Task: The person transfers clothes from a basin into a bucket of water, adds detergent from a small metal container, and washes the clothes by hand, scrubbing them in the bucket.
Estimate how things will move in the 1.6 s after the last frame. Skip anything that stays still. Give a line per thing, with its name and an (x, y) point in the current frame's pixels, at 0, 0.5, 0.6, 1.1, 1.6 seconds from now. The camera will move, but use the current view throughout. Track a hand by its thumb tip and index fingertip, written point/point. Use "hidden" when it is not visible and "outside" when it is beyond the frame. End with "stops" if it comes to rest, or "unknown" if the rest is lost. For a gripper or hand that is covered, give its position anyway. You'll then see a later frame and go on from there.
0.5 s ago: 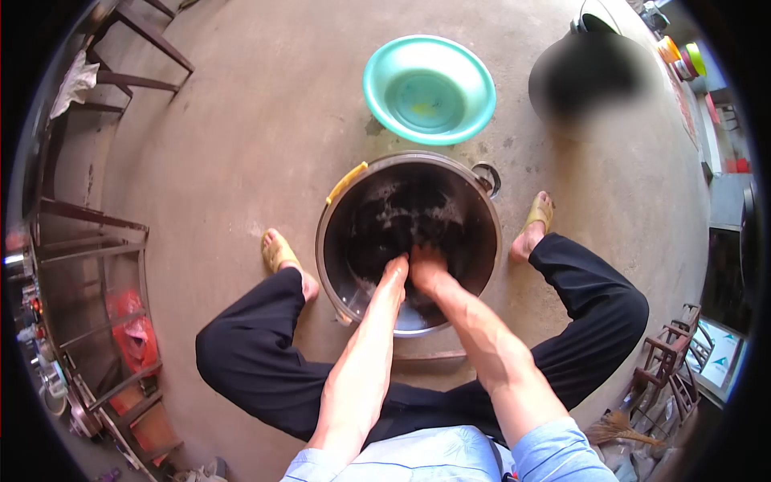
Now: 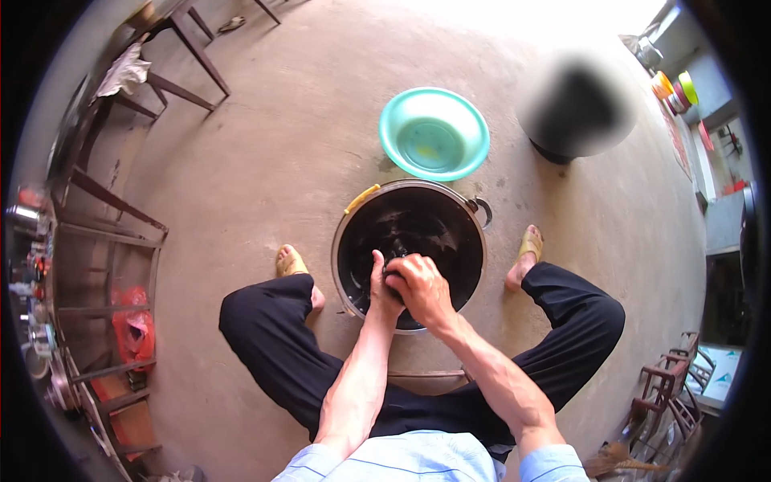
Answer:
left hand: (370, 253)/(409, 258) (384, 267)/(398, 261) (388, 260)/(401, 255) (373, 259)/(403, 271) (365, 260)/(391, 250)
right hand: (392, 281)/(394, 270) (380, 267)/(392, 266) (400, 241)/(412, 244) (374, 325)/(383, 320) (410, 276)/(419, 275)

